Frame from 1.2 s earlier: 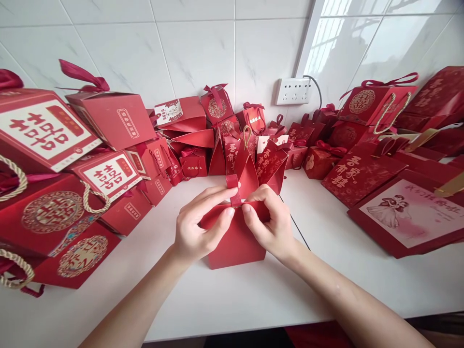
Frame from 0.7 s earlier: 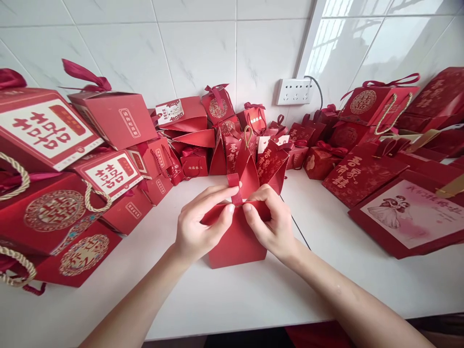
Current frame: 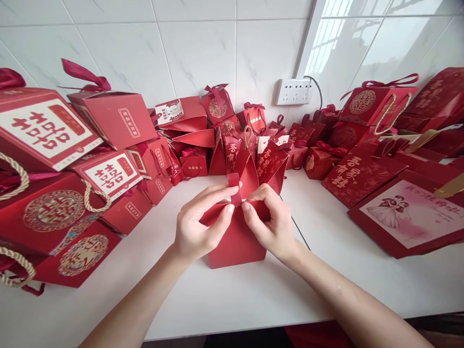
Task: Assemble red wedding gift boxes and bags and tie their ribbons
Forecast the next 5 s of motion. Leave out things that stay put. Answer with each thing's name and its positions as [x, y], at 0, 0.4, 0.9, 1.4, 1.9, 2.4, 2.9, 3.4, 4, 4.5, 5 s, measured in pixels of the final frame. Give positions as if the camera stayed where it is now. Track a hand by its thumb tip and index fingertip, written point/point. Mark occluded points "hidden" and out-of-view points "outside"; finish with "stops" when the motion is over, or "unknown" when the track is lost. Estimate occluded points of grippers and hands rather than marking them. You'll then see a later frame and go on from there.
plain red tapered gift box: [236, 235] [236, 235] [236, 236] [237, 236] [238, 255] [244, 263] [242, 263] [244, 264] [243, 265] [243, 264] [269, 189]
short red ribbon handle: [235, 189] [235, 190] [235, 190] [235, 190] [229, 182] [232, 187] [233, 187] [233, 188] [234, 188] [233, 187] [344, 149]
left hand: [231, 206]/[244, 189] [229, 209]/[242, 190] [230, 206]/[242, 189] [229, 208]/[241, 190] [228, 196]/[233, 181] [230, 197]/[235, 184] [231, 200]/[236, 185] [232, 199]/[235, 185] [231, 198]/[235, 184] [230, 198]/[236, 185] [242, 223]/[225, 174]
right hand: [246, 203]/[250, 212] [249, 205]/[250, 213] [245, 202]/[252, 212] [248, 204]/[252, 212] [241, 195]/[246, 206] [240, 194]/[246, 208] [238, 200]/[249, 210] [240, 197]/[250, 210] [243, 198]/[251, 211] [240, 198]/[248, 210] [335, 166]/[317, 175]

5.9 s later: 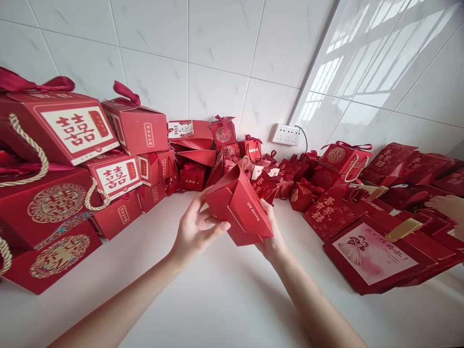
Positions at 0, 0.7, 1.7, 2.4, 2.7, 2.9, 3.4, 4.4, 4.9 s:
plain red tapered gift box: [239, 206] [222, 227] [236, 242] [235, 242] [234, 242] [233, 245] [228, 237] [220, 240] [231, 234]
short red ribbon handle: [282, 188] [224, 191] [245, 207] [245, 206] [246, 207] [248, 215] [278, 214] [242, 213] [269, 209]
left hand: [230, 220]/[218, 192] [219, 210]/[213, 193] [232, 232]/[240, 215] [232, 231]/[241, 215] [232, 232]/[241, 216] [231, 235]/[242, 216] [225, 229]/[225, 216] [220, 216]/[217, 213] [209, 209]/[207, 193]
right hand: [259, 197]/[246, 204] [233, 222]/[238, 202] [245, 216]/[247, 221] [245, 216]/[246, 222] [245, 217]/[247, 220] [243, 218]/[244, 219] [281, 211]/[279, 219] [249, 214]/[246, 215] [265, 212]/[267, 213]

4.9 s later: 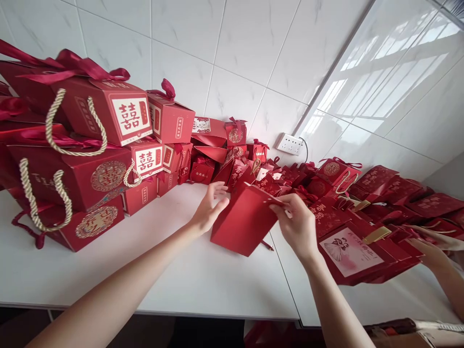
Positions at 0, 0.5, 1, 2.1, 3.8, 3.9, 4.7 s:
plain red tapered gift box: [244, 220] [269, 216] [233, 211] [240, 164] [231, 202] [231, 202] [230, 197]
short red ribbon handle: [279, 203] hidden hidden [268, 228] stops
left hand: [229, 197]/[224, 185] [253, 229]/[242, 195] [219, 197]/[222, 173] [230, 142]/[225, 132] unknown
right hand: [275, 205]/[277, 207] [296, 229]/[297, 233] [252, 239]/[243, 237] [254, 243]/[246, 240] [232, 215]/[242, 189] [233, 214]/[241, 191] [243, 214]/[254, 195]

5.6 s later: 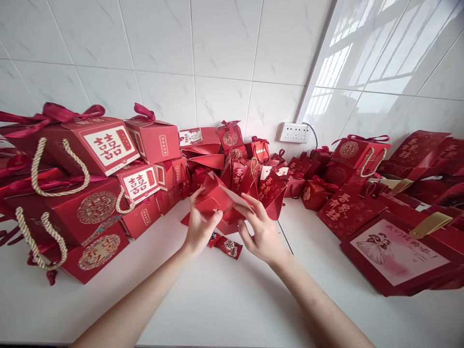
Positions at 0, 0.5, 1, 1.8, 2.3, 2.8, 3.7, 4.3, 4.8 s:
plain red tapered gift box: [220, 200] [221, 199] [220, 199] [217, 211] [221, 210] [214, 205] [218, 207] [229, 209] [225, 213]
left hand: [222, 209]/[206, 186] [208, 211]/[200, 188] [208, 212]/[202, 188] [192, 192]/[200, 196] [201, 204]/[204, 206] [206, 208]/[207, 179] [204, 198]/[202, 178] [211, 207]/[209, 188] [202, 198]/[202, 197]
right hand: [243, 219]/[233, 207] [239, 229]/[241, 233] [240, 226]/[228, 213] [234, 236]/[228, 205] [233, 228]/[233, 202] [234, 227]/[230, 227] [240, 228]/[238, 226] [252, 209]/[250, 212] [251, 214]/[248, 216]

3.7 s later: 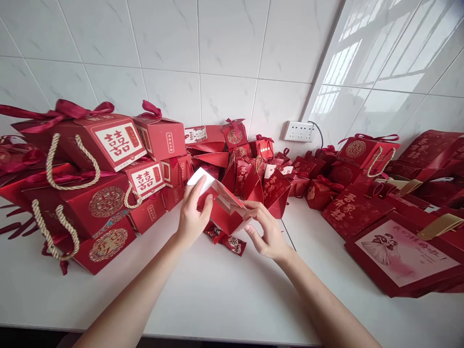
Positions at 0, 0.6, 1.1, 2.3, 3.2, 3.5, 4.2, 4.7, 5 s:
plain red tapered gift box: [223, 204] [234, 206] [230, 209] [238, 227] [244, 219] stops
left hand: [210, 195]/[208, 175] [216, 203]/[215, 185] [208, 194]/[207, 193] [209, 219]/[207, 213] [220, 210]/[236, 208] [222, 211]/[238, 209] [223, 211]/[231, 217] [226, 215]/[241, 223] [225, 212]/[238, 212]
right hand: [245, 225]/[242, 223] [257, 206]/[254, 209] [256, 211]/[253, 214] [277, 230]/[267, 229] [272, 221]/[266, 225] [271, 221]/[265, 224] [268, 220]/[262, 224] stops

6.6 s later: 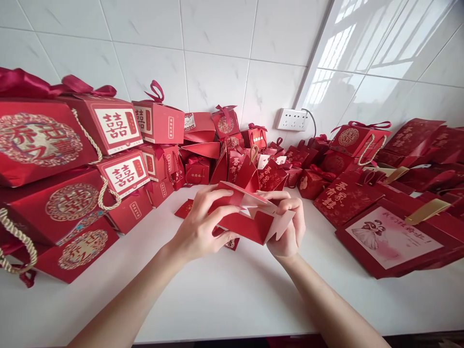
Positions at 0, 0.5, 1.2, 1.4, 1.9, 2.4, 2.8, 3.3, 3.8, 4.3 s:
plain red tapered gift box: [246, 213] [247, 213] [239, 200] [239, 201] [243, 191] [230, 205] stops
left hand: [237, 225]/[239, 211] [236, 224]/[239, 211] [226, 215]/[234, 206] [226, 214]/[233, 205] [222, 206]/[205, 175] [227, 233]/[224, 199] [224, 231]/[231, 187] [224, 225]/[226, 183] stops
right hand: [286, 212]/[279, 219] [282, 214]/[275, 219] [248, 200]/[255, 202] [247, 200]/[254, 203] [247, 203]/[267, 172] [238, 211]/[239, 187] [233, 215]/[234, 207] [235, 210]/[237, 206] [236, 207]/[235, 204] [238, 207]/[234, 200]

